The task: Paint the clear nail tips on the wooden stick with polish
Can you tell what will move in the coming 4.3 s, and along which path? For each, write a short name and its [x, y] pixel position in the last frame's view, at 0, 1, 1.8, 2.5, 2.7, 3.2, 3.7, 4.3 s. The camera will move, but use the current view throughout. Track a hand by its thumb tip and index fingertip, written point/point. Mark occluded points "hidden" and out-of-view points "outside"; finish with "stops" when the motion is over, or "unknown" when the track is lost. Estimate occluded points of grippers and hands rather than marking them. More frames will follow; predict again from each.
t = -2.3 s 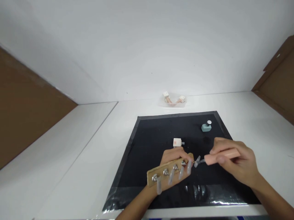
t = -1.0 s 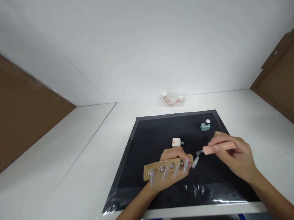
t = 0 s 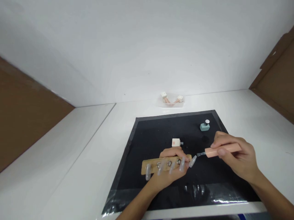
wooden stick with clear nail tips: [167, 164] [173, 152] [172, 153] [184, 159] [193, 170] [200, 171] [204, 168] [204, 167]
pink-handled polish brush: [220, 150] [210, 161] [211, 161] [225, 139] [222, 138] [222, 139] [224, 139] [216, 134]
left hand: [192, 161]/[186, 166] [189, 164]/[183, 160] [190, 164]/[184, 161] [203, 171]/[192, 160] [212, 185]/[199, 171] [213, 186]/[203, 179] [201, 176]/[191, 170] [178, 151]/[180, 143]
right hand: [213, 149]/[211, 152] [211, 170]/[199, 161] [208, 163]/[203, 161] [221, 133]/[221, 144] [218, 132]/[219, 145] [218, 133]/[220, 144] [220, 132]/[223, 145] [214, 130]/[214, 139]

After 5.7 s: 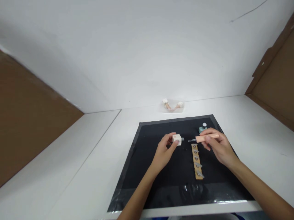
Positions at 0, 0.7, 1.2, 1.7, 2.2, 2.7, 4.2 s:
wooden stick with clear nail tips: [197, 161] [197, 161] [197, 161] [197, 159] [199, 156] [195, 159] [189, 163]
pink-handled polish brush: [204, 138] [204, 130] [199, 143] [200, 142] [200, 140] [200, 139] [207, 137]
left hand: [177, 140]/[176, 134] [176, 152]/[179, 142] [189, 157]/[188, 148] [189, 158]/[190, 149] [192, 162]/[193, 149] [194, 149]/[189, 151] [181, 154]/[179, 152]
right hand: [205, 135]/[200, 136] [202, 134]/[197, 132] [198, 143]/[199, 149] [197, 143]/[197, 147] [195, 141]/[196, 145] [193, 139]/[194, 144] [213, 134]/[204, 136]

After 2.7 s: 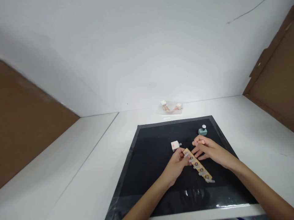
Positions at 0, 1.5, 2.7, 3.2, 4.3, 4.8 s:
wooden stick with clear nail tips: [197, 164] [190, 170] [197, 178] [197, 178] [195, 179] [195, 180]
pink-handled polish brush: [201, 142] [208, 141] [208, 157] [208, 157] [211, 153] [210, 151]
left hand: [195, 153]/[189, 155] [182, 160]/[179, 158] [193, 171]/[190, 166] [192, 170]/[189, 166] [191, 170]/[189, 165] [192, 173]/[190, 168]
right hand: [194, 142]/[194, 147] [214, 138]/[206, 140] [208, 157]/[205, 160] [206, 159]/[206, 161] [207, 153]/[207, 157] [206, 148]/[208, 155]

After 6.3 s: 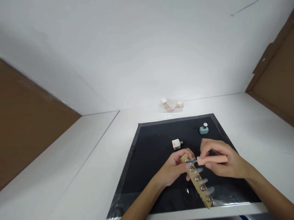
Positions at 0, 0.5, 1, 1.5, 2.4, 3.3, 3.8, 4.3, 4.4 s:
wooden stick with clear nail tips: [197, 179] [196, 179] [194, 179] [194, 178] [194, 176] [193, 182] [192, 186] stops
pink-handled polish brush: [209, 159] [207, 158] [205, 157] [205, 158] [216, 154] [227, 138] [207, 160] [207, 164] [208, 164]
left hand: [192, 166]/[191, 163] [189, 166]/[189, 163] [188, 164]/[188, 162] [189, 164]/[188, 161] [189, 164]/[188, 161] [191, 161]/[195, 160] [192, 162]/[199, 158] stops
right hand: [207, 161]/[205, 162] [204, 161]/[197, 163] [204, 160]/[198, 160] [202, 159]/[198, 165] [209, 159]/[208, 158] [225, 141]/[220, 137] [205, 162]/[197, 166] [202, 166]/[195, 167] [205, 164]/[197, 165]

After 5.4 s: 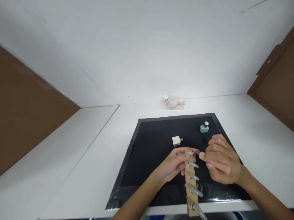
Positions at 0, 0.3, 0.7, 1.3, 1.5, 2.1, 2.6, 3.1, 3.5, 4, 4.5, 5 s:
wooden stick with clear nail tips: [191, 180] [191, 180] [191, 181] [191, 184] [191, 184] [191, 154] [182, 149] [174, 157] stops
pink-handled polish brush: [212, 161] [213, 153] [212, 149] [212, 146] [207, 147] [211, 129] [205, 135] [204, 136] [210, 163] [206, 167] [206, 174] [205, 173]
left hand: [192, 155]/[199, 152] [193, 154]/[199, 152] [193, 158]/[200, 154] [194, 160]/[201, 157] [195, 160]/[201, 159] [178, 151]/[180, 145] [174, 155]/[169, 146] [189, 162]/[183, 159] [184, 154]/[182, 157] [183, 154]/[184, 156] [185, 153]/[184, 155] [186, 156]/[185, 155]
right hand: [207, 159]/[200, 160] [209, 155]/[202, 155] [211, 149]/[208, 156] [210, 145]/[210, 154] [206, 148]/[204, 155] [211, 130]/[203, 129] [200, 139]/[198, 135] [200, 139]/[194, 137] [208, 168]/[195, 159] [199, 169]/[191, 161] [198, 171]/[192, 168] [198, 167]/[193, 166]

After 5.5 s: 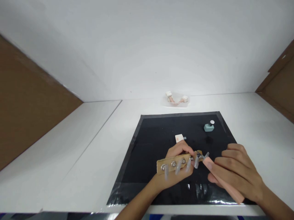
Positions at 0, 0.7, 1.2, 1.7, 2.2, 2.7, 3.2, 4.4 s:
wooden stick with clear nail tips: [181, 162] [185, 166] [185, 166] [185, 166] [183, 163] [185, 167] [187, 168] [185, 159]
pink-handled polish brush: [221, 177] [222, 179] [223, 172] [222, 175] [226, 177] [226, 169] [222, 166] [228, 167]
left hand: [194, 161]/[194, 160] [198, 162]/[197, 160] [197, 162]/[197, 160] [199, 162]/[197, 159] [196, 163]/[195, 159] [197, 164]/[197, 160] [197, 164]/[199, 160] [201, 165]/[195, 161]
right hand: [211, 169]/[206, 168] [212, 168]/[208, 171] [214, 160]/[209, 164] [213, 168]/[208, 171] [216, 175]/[209, 173] [216, 163]/[210, 165] [212, 161]/[209, 165] [224, 170]/[212, 171]

